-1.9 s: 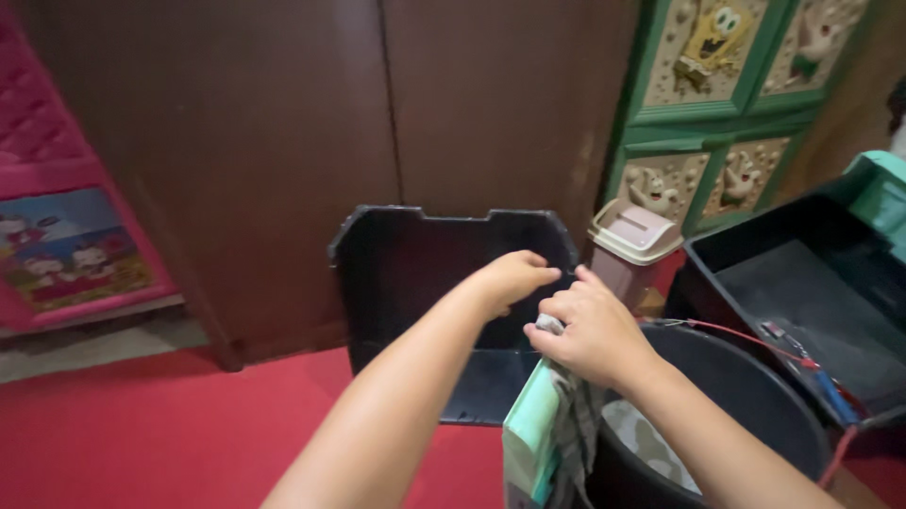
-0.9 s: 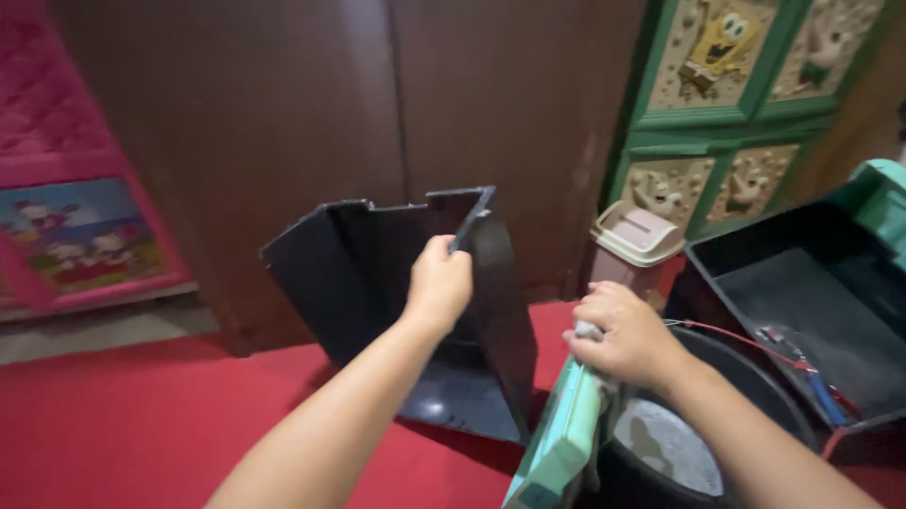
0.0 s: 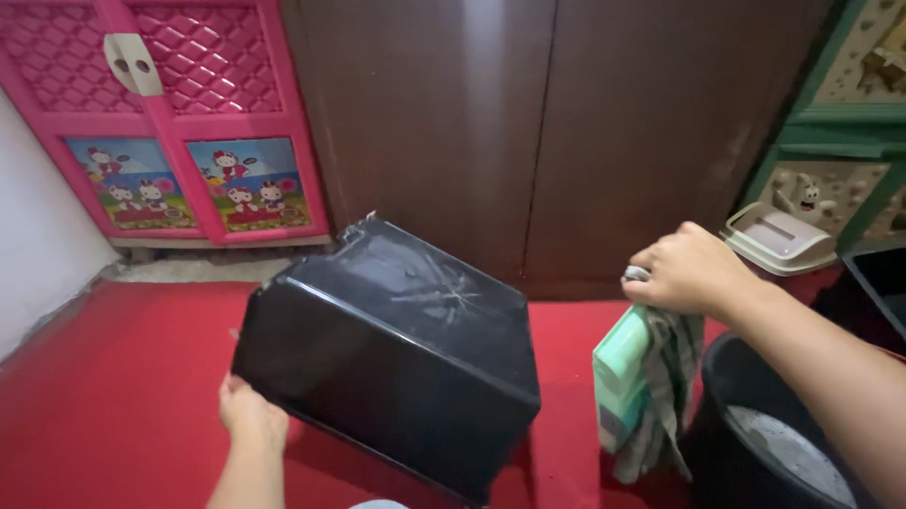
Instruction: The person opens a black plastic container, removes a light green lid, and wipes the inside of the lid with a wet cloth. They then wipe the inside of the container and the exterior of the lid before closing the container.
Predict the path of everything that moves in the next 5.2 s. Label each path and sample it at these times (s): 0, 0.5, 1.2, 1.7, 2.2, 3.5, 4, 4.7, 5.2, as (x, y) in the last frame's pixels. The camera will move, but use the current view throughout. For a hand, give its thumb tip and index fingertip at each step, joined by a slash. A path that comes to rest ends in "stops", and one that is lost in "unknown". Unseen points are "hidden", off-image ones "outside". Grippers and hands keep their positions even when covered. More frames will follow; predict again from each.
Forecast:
black plastic container: (392, 356) (506, 384) (507, 448) stops
light green plastic lid: (623, 370) (602, 309) (506, 356) (526, 373) (547, 371) (502, 366) (551, 368) stops
gray plaid cloth: (665, 385) (623, 306) (478, 360) (536, 371) (550, 400) (505, 335) (420, 349) (438, 380) (439, 391)
left hand: (239, 371)/(237, 361) (372, 437)/(393, 438) (381, 335)/(409, 344) (430, 369)/(397, 365) (446, 370)/(426, 341) (431, 319)/(422, 289) (399, 268)/(391, 256) (506, 360)/(508, 346) (513, 381)/(512, 376)
right hand: (633, 287)/(644, 284) (548, 259)/(565, 247) (418, 346)/(426, 335) (509, 254)/(520, 267) (458, 403)/(453, 375) (507, 257)/(487, 256) (533, 332)/(534, 324) (527, 352)/(534, 340) (524, 351)/(533, 337)

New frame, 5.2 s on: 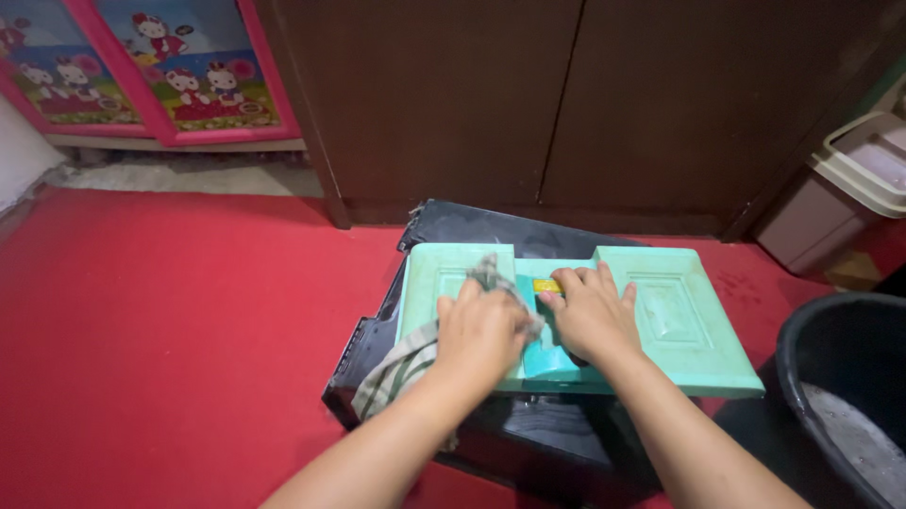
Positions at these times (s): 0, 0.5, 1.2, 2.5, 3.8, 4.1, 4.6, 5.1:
gray plaid cloth: (432, 342) (430, 353) (436, 347) (445, 348) (443, 356) (453, 324) (463, 356) (458, 325)
left hand: (528, 336)/(527, 329) (525, 357)/(526, 354) (525, 354)/(524, 349) (527, 322)/(521, 323) (532, 328)/(531, 328) (534, 274)/(533, 272) (535, 273)/(532, 270) (517, 339)/(521, 336)
right hand: (544, 293)/(557, 274) (545, 292)/(558, 273) (543, 291)/(555, 274) (545, 291)/(557, 272) (545, 291)/(558, 274) (546, 290)/(559, 273) (555, 291)/(560, 274) (573, 284)/(561, 264)

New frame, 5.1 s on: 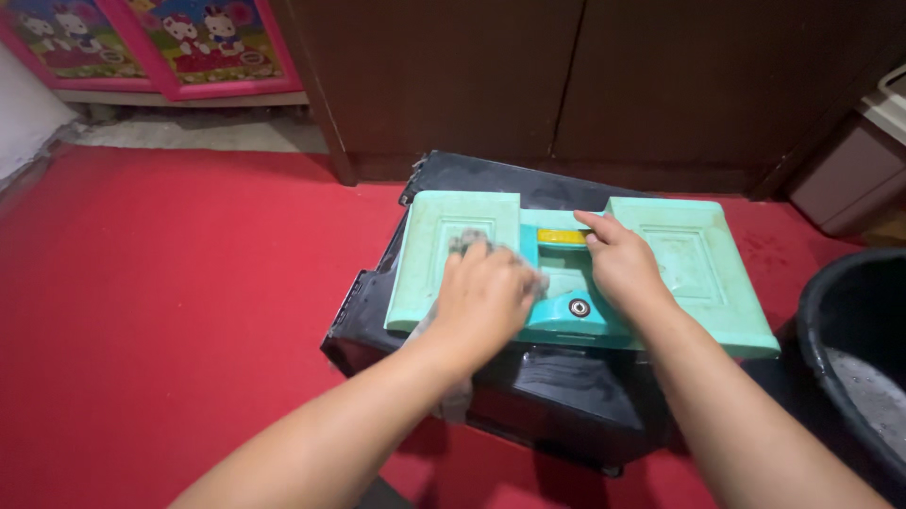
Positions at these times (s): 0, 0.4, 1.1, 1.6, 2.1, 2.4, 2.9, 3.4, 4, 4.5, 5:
gray plaid cloth: (467, 276) (486, 273) (481, 268) (465, 300) (438, 270) (459, 272) (461, 317) (454, 331) (466, 256) (472, 256) (464, 258)
left hand: (529, 291)/(533, 288) (544, 297)/(549, 295) (540, 305)/(542, 299) (532, 290)/(536, 286) (515, 217)/(515, 216) (508, 310)/(514, 314) (518, 220)/(521, 221) (518, 229)/(518, 230) (510, 294)/(510, 295) stops
right hand: (591, 237)/(578, 217) (574, 241)/(576, 231) (560, 249)/(576, 230) (559, 253)/(575, 232) (559, 252)/(575, 232) stops

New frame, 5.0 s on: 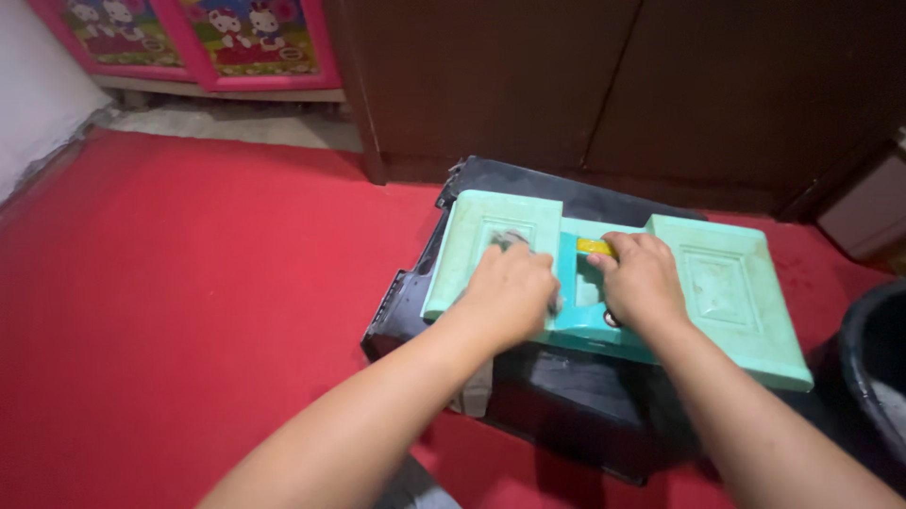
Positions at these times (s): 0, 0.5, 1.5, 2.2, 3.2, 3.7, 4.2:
gray plaid cloth: (498, 262) (501, 249) (460, 286) (490, 267) (454, 308) (446, 316) (442, 324)
left hand: (539, 299)/(545, 302) (534, 305)/(541, 307) (512, 314)/(521, 323) (486, 333)/(506, 329) (512, 330)/(524, 329) (519, 332)/(527, 327) (528, 333)/(536, 332)

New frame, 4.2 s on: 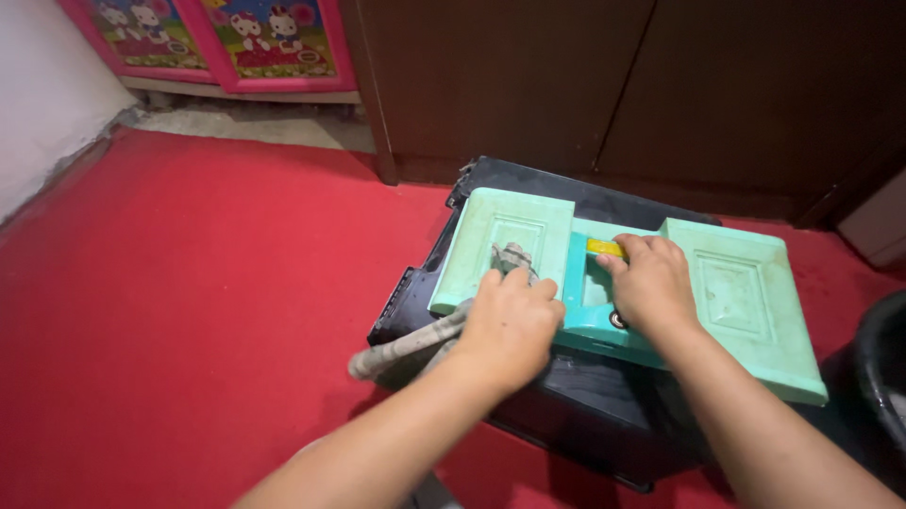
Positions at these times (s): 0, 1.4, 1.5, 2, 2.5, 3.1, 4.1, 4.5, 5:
light green plastic lid: (623, 288) (627, 290) (627, 290) (627, 290) (620, 295) (600, 294) (634, 286) (635, 293) (635, 298)
gray plaid cloth: (453, 322) (435, 274) (448, 333) (435, 321) (403, 326) (614, 218) (633, 288) (640, 310) (637, 313)
left hand: (538, 334)/(546, 333) (482, 307)/(480, 307) (532, 321)/(538, 321) (512, 318)/(522, 316) (415, 264)/(410, 262) (526, 157)/(514, 122) (498, 262)/(493, 228) (501, 263)/(498, 228) (503, 270)/(498, 231)
right hand: (605, 257)/(623, 240) (608, 256)/(627, 240) (606, 256)/(624, 239) (605, 254)/(625, 237) (604, 260)/(628, 237) (596, 122)/(571, 90) (561, 232)/(557, 227) (571, 248)/(566, 248) (537, 208)/(545, 201)

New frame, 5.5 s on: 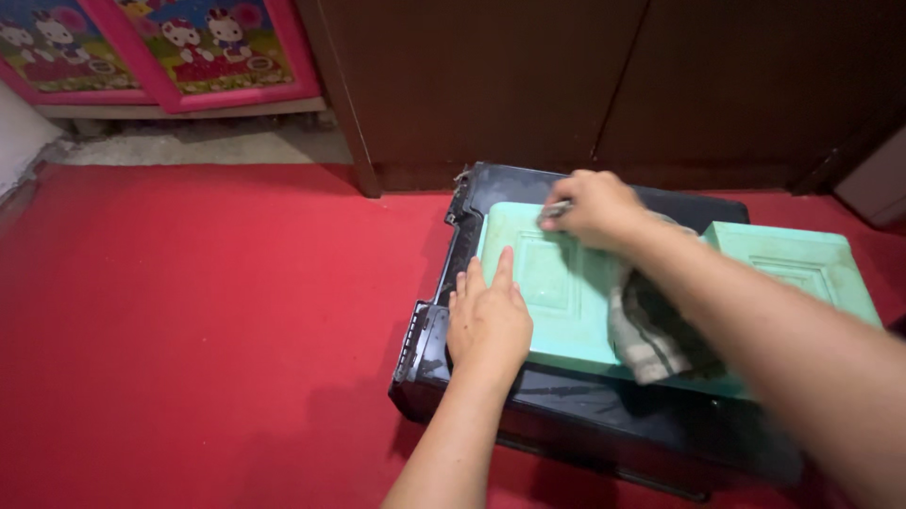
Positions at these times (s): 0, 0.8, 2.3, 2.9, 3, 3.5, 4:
light green plastic lid: (665, 300) (662, 312) (675, 314) stops
gray plaid cloth: (654, 311) (670, 296) (682, 284) (688, 284) (665, 289) (670, 254) (669, 288)
left hand: (513, 287)/(507, 249) (517, 289)/(510, 250) (531, 291)/(524, 251) (534, 288)/(526, 250) (533, 286)/(525, 247) stops
right hand: (544, 227)/(550, 211) (582, 240)/(577, 227) (585, 239)/(580, 223) (600, 243)/(593, 230) (561, 238)/(554, 221) (559, 244)/(557, 234) (585, 247)/(566, 243)

